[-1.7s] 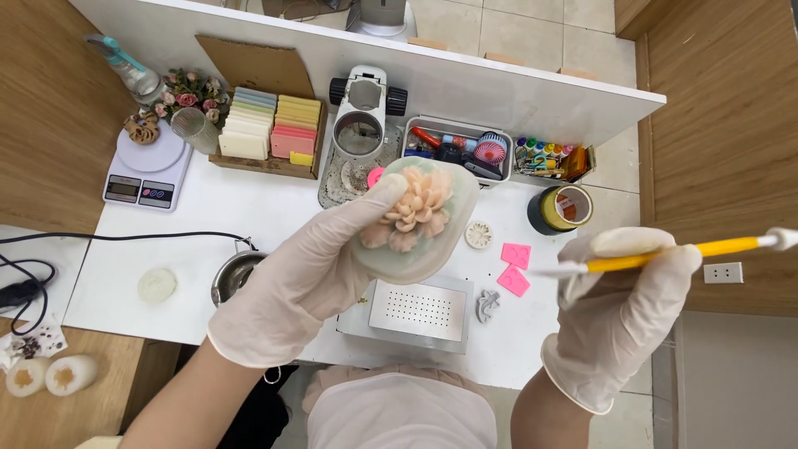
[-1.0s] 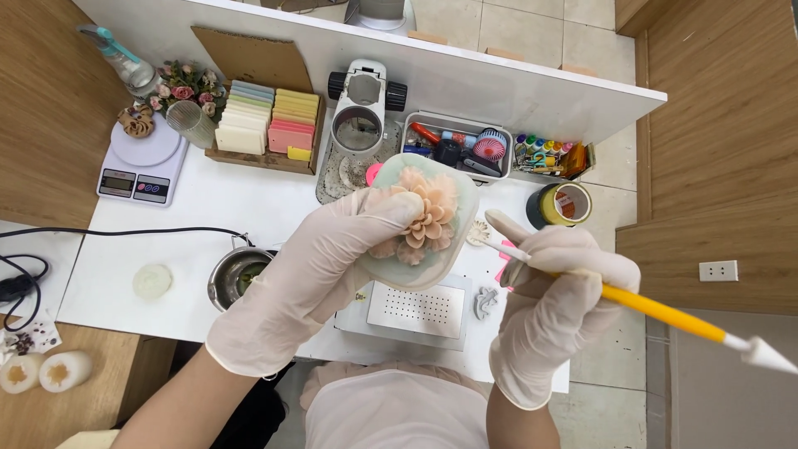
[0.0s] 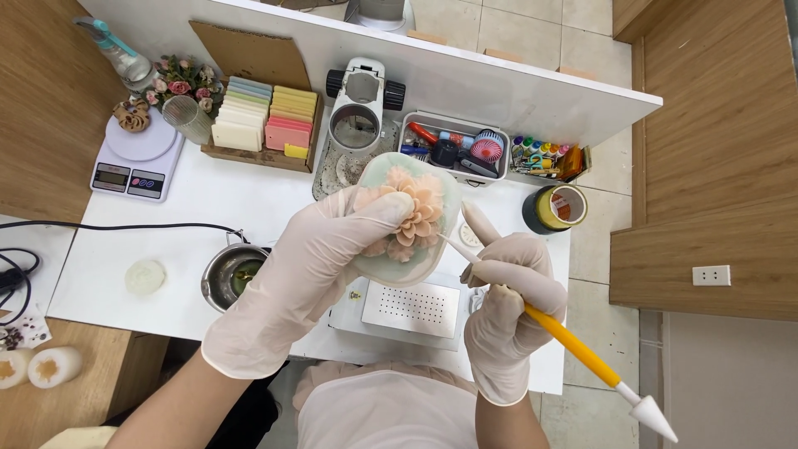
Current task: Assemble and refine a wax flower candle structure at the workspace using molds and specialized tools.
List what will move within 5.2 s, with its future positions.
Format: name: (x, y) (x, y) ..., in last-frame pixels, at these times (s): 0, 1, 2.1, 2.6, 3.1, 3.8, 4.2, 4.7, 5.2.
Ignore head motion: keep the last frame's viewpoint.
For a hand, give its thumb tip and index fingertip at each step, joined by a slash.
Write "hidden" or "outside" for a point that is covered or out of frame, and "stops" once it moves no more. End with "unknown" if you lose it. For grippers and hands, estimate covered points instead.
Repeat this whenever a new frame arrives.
peach wax flower with pale green leaves: (409, 212) (411, 215) (364, 199) (369, 222) (364, 241) (388, 261) (404, 259) (417, 262) (421, 260)
translucent white rounded slab: (403, 222) (406, 225) (362, 203) (367, 225) (367, 246) (386, 265) (402, 262) (414, 267) (416, 267)
yellow sculpting tool with white tips: (552, 328) (539, 331) (525, 261) (446, 259) (452, 258) (461, 262) (471, 261) stops
left hand: (391, 199)/(408, 209) (395, 200)/(411, 218) (318, 198)/(350, 175) (321, 225)/(356, 205) (320, 231)/(349, 216) (347, 243)/(372, 233) (357, 246)/(380, 236) (374, 254)/(384, 249) (372, 250)/(389, 247)
right hand: (509, 288)/(483, 271) (498, 291)/(472, 273) (514, 221)/(501, 201) (434, 228)/(420, 221) (435, 220)/(413, 224) (429, 233)/(421, 241) (441, 230)/(431, 222) (450, 231)/(421, 227) (448, 230)/(423, 221)

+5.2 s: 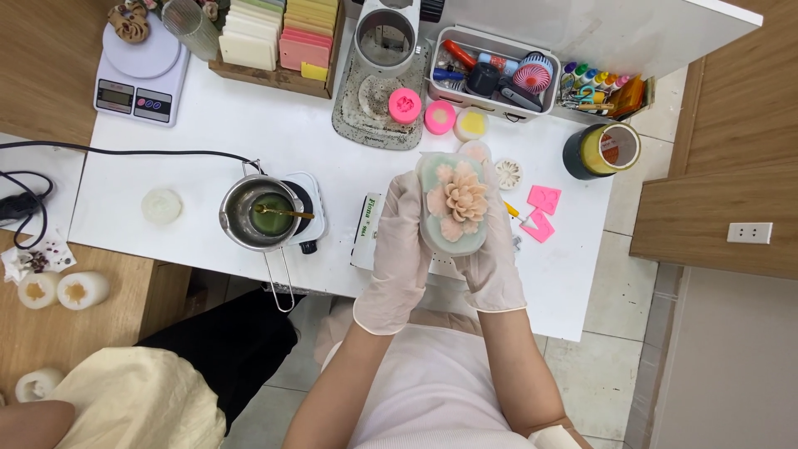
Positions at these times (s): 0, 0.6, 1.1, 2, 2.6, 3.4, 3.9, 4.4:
peach wax flower with pale green leaves: (458, 200) (466, 199) (461, 199) (465, 200) (462, 199) (462, 196) (463, 190) (460, 181)
translucent white rounded slab: (451, 207) (460, 206) (457, 206) (460, 207) (458, 207) (458, 205) (458, 199) (460, 182)
yellow sculpting tool with white tips: (509, 208) (519, 211) (517, 210) (524, 212) (521, 211) (521, 212) (522, 216) (536, 232)
left hand: (407, 185)/(424, 183) (421, 189)/(431, 183) (413, 192)/(431, 182) (421, 191)/(427, 188) (416, 189)/(427, 184) (421, 190)/(435, 174) (403, 184)/(437, 174) (400, 188)/(430, 168)
right hand: (491, 167)/(461, 155) (506, 172)/(468, 158) (504, 170)/(467, 158) (510, 170)/(474, 157) (507, 172)/(473, 159) (510, 170)/(468, 158) (513, 171)/(475, 156) (533, 182)/(508, 168)

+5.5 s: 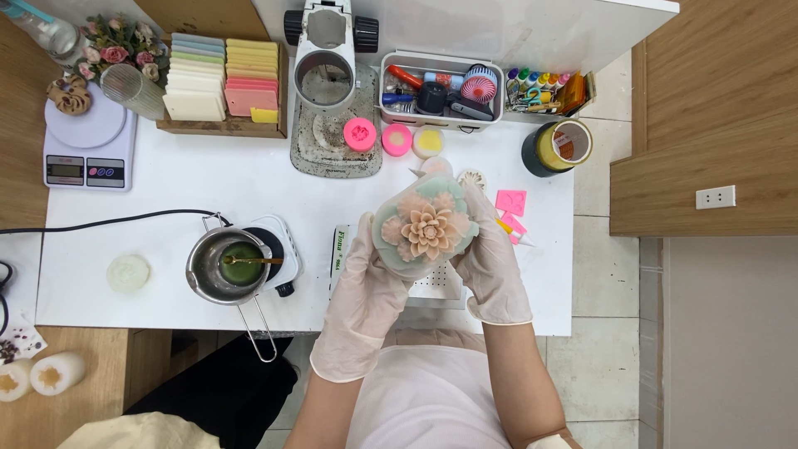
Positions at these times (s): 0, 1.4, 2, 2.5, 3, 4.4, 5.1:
peach wax flower with pale green leaves: (426, 226) (415, 219) (421, 236) (401, 208) (409, 208) stops
translucent white rounded slab: (421, 228) (413, 222) (422, 239) (404, 210) (411, 211) (413, 209) (432, 205)
yellow sculpting tool with white tips: (503, 226) (477, 215) (480, 210) (477, 225) (473, 222) (466, 220) (474, 223)
left hand: (360, 237)/(380, 212) (362, 230)/(378, 210) (353, 223)/(393, 233) (360, 221)/(377, 201) (375, 223)/(390, 204) (387, 217)/(394, 194) (362, 203)/(403, 183)
right hand: (475, 186)/(449, 176) (452, 189)/(439, 180) (443, 182)/(411, 185) (451, 189)/(422, 185) (452, 191)/(437, 177) (441, 194)/(429, 179) (454, 195)/(448, 195)

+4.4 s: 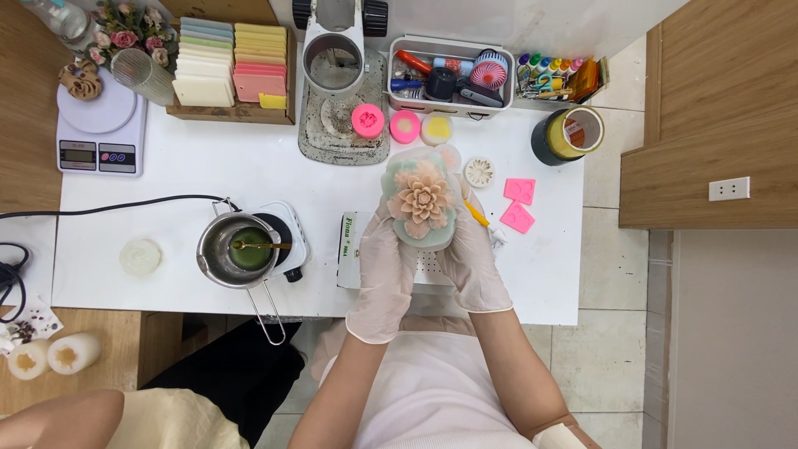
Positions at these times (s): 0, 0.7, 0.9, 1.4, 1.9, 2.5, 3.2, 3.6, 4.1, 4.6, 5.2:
peach wax flower with pale green leaves: (421, 200) (420, 203) (416, 207) (404, 211) (347, 204) (367, 216) (435, 227) (458, 216) (455, 182) (441, 169) (448, 166)
translucent white rounded slab: (420, 202) (440, 198) (441, 201) (451, 196) (483, 195) (414, 262) (420, 258) stops
yellow sculpting tool with white tips: (475, 213) (483, 217) (480, 223) (504, 219) (535, 216) (446, 260) (503, 220) (508, 209) (507, 185) (490, 170) (490, 163)
left hand: (395, 210)/(402, 187) (370, 196)/(411, 175) (372, 198)/(409, 178) (357, 200)/(395, 181) (290, 196)/(340, 166) (316, 189)/(380, 189) (416, 175)/(452, 202) (454, 165)/(468, 188) (450, 131)/(467, 151) (415, 138)/(427, 158) (419, 150)/(431, 162)
right hand: (449, 187)/(437, 171) (463, 188)/(457, 188) (457, 196)/(454, 198) (487, 186)/(478, 194) (520, 180)/(506, 182) (432, 254)/(429, 242) (485, 202)/(477, 206) (490, 188)/(479, 200) (491, 166)/(481, 171) (477, 155)/(469, 158) (474, 152)/(471, 152)

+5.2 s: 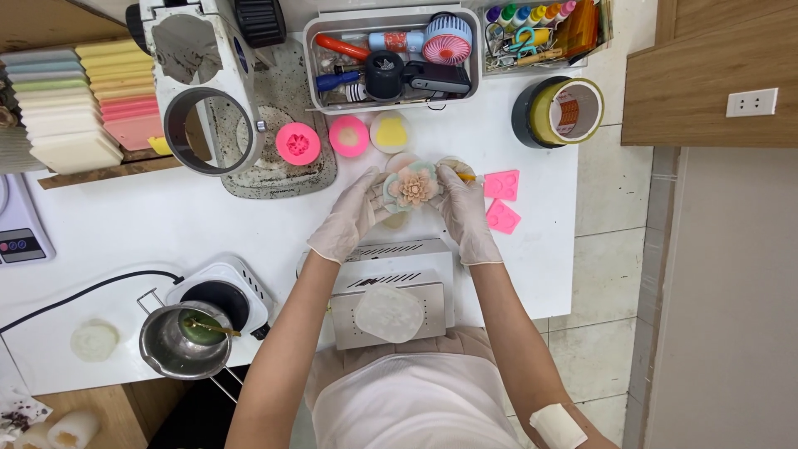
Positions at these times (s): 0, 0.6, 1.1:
yellow sculpting tool with white tips: (465, 177) (454, 178) (446, 181)
left hand: (372, 169)/(392, 175) (367, 172)/(384, 175) (369, 177)/(373, 178)

